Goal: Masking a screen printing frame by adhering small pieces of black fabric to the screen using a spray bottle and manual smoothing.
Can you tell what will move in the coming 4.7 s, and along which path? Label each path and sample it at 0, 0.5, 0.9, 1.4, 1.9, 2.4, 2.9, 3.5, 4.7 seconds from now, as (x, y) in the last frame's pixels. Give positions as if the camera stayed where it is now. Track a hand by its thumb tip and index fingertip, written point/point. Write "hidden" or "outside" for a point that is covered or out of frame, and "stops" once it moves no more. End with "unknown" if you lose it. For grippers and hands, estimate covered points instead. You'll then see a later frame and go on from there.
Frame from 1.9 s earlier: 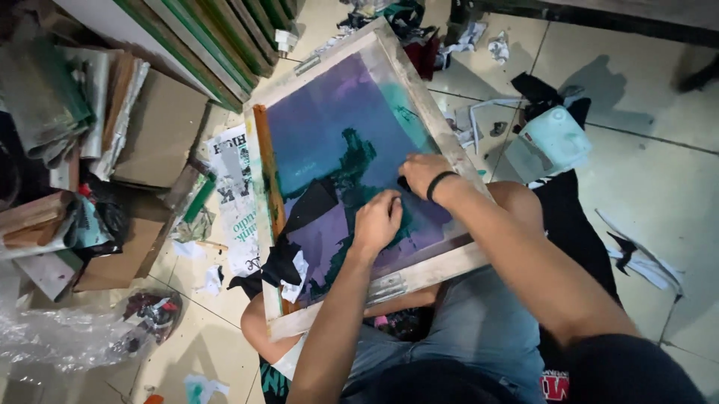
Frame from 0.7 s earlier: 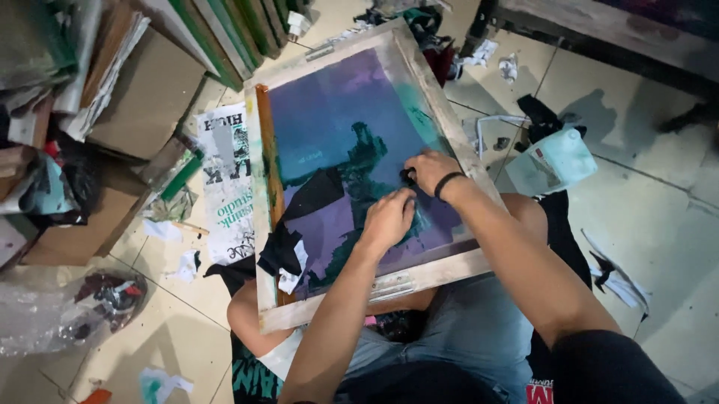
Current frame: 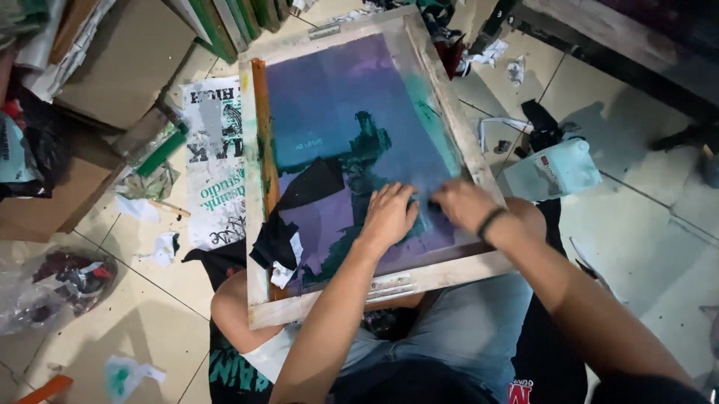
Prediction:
small crumpled black fabric scrap: (435, 202) (412, 179) (430, 214) (437, 222) (436, 188) (429, 168) (430, 166) (431, 174) (437, 209)
left hand: (416, 203)/(415, 192) (411, 198)/(412, 191) (422, 207)/(425, 198) (431, 208)/(436, 202) (430, 210)/(435, 201) (424, 205)/(430, 197) (427, 203)/(434, 202) (425, 206)/(428, 206) (424, 208)/(430, 202)
right hand: (441, 203)/(435, 202) (419, 177)/(414, 178) (437, 210)/(429, 210) (445, 220)/(441, 218) (443, 180)/(444, 181) (435, 162)/(434, 164) (437, 161)/(436, 162) (438, 168)/(437, 169) (445, 206)/(442, 203)

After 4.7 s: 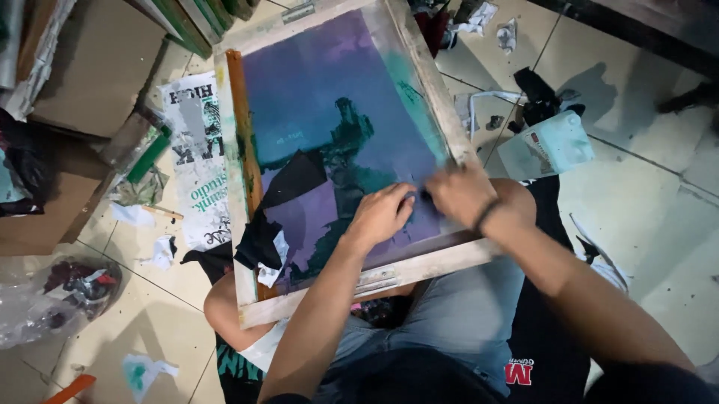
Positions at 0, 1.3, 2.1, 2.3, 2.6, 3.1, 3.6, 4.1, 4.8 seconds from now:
small crumpled black fabric scrap: (427, 195) (417, 188) (402, 163) (418, 214) (396, 159) (401, 174) (410, 195) (423, 218) (423, 204)
left hand: (409, 198)/(416, 190) (402, 191)/(403, 175) (396, 194)/(398, 180) (405, 197)/(405, 186) (396, 184)/(396, 172) (398, 186)/(396, 172) (396, 187)/(402, 183) stops
right hand: (435, 192)/(432, 188) (423, 187)/(419, 182) (406, 155)/(399, 158) (425, 216)/(417, 213) (403, 156)/(397, 153) (410, 167)/(406, 168) (421, 191)/(414, 196) (430, 213)/(431, 220) (431, 202)/(425, 202)

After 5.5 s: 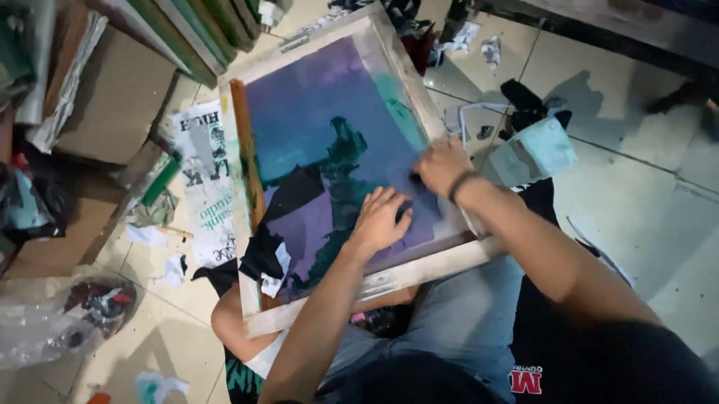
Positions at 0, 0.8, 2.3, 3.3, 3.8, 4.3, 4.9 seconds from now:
small crumpled black fabric scrap: (417, 176) (418, 173) (409, 173) (395, 170) (387, 172) (384, 177) (406, 175)
left hand: (409, 213)/(409, 202) (405, 203)/(403, 190) (375, 186)/(380, 182) (395, 193)/(376, 187) (383, 189)/(375, 187) (381, 186)/(377, 182) (400, 201)/(405, 192)
right hand: (421, 163)/(424, 166) (426, 164)/(430, 165) (412, 173)/(402, 162) (406, 171)/(395, 157) (391, 173)/(393, 165) (391, 179)/(390, 171) (412, 186)/(414, 170)

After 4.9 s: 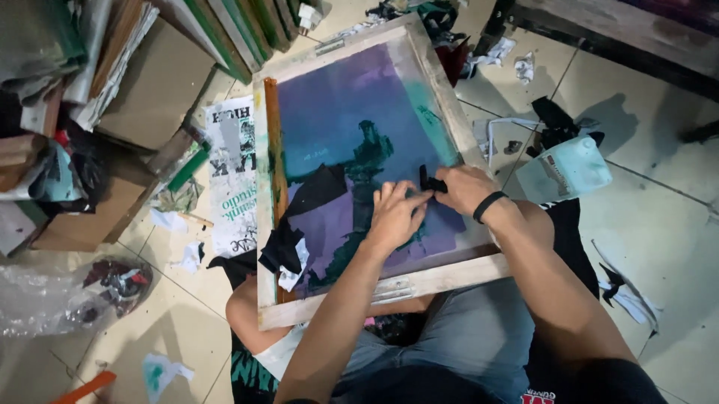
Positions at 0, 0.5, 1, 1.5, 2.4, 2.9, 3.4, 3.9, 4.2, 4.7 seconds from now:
small crumpled black fabric scrap: (430, 183) (431, 190) (429, 191) (436, 212) (413, 162) (410, 166) (413, 167) (424, 196) (423, 196) (411, 162)
left hand: (422, 208)/(428, 199) (424, 211)/(423, 197) (401, 197)/(403, 190) (407, 203)/(411, 195) (409, 201)/(411, 187) (416, 206)/(416, 187) (411, 203)/(411, 195) (418, 208)/(419, 197) (418, 209)/(423, 200) (410, 211)/(416, 201)
right hand: (435, 194)/(439, 178) (435, 191)/(433, 187) (432, 197)/(431, 188) (442, 212)/(434, 209) (418, 161)/(420, 169) (419, 167)/(416, 171) (415, 167)/(422, 176) (431, 198)/(436, 203) (428, 203)/(431, 200) (417, 166)/(412, 162)

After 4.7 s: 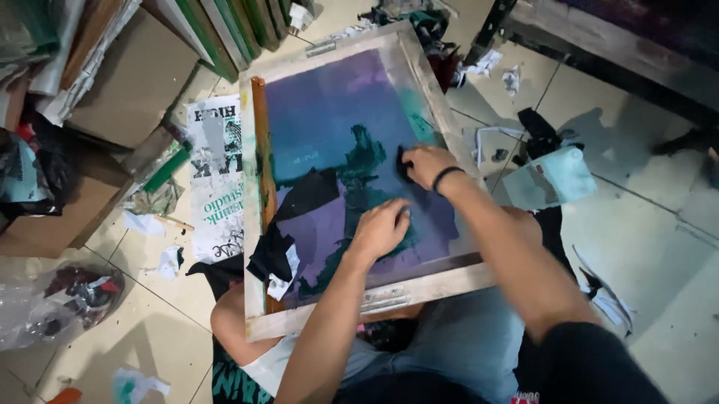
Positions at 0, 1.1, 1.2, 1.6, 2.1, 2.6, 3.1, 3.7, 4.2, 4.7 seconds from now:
small crumpled black fabric scrap: (403, 164) (405, 167) (403, 170) (409, 186) (428, 220) (422, 188) (441, 205) (413, 170) (429, 202) (413, 182)
left hand: (406, 213)/(411, 203) (398, 204)/(403, 195) (399, 203)/(403, 195) (408, 205)/(411, 195) (422, 216)/(429, 208) (408, 207)/(416, 200) (398, 203)/(408, 195) (390, 201)/(397, 193) (396, 201)/(401, 192) (377, 187)/(384, 177)
right hand: (410, 169)/(404, 164) (414, 169)/(409, 169) (414, 172)/(407, 173) (420, 187)/(413, 186) (436, 222)/(428, 226) (428, 193)/(431, 190) (448, 207)/(450, 207) (424, 169)/(424, 174) (442, 200)/(428, 193) (419, 178)/(422, 180)

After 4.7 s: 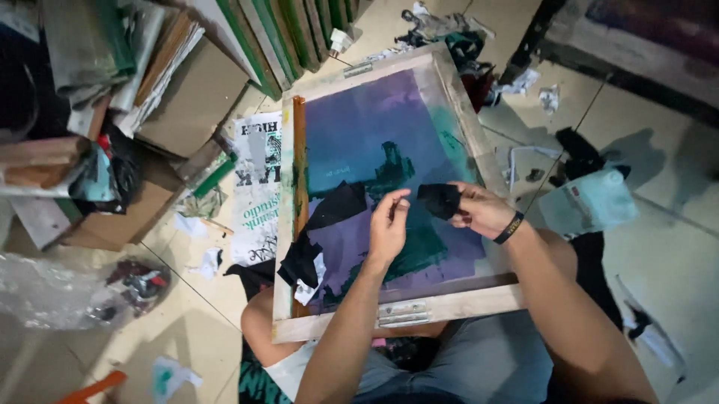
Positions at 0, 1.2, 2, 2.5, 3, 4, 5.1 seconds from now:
small crumpled black fabric scrap: (439, 200) (427, 202) (422, 202) (426, 206) (425, 212) (441, 194) (451, 216)
left hand: (403, 203)/(410, 193) (421, 211)/(412, 195) (418, 211)/(406, 189) (422, 215)/(418, 214) (419, 218)/(421, 203) (347, 195)/(355, 186) (374, 236)/(376, 230)
right hand: (445, 196)/(448, 198) (440, 200)/(441, 196) (431, 207)/(431, 196) (438, 202)/(435, 192) (427, 217)/(424, 199) (437, 197)/(441, 183) (418, 172)/(447, 191)

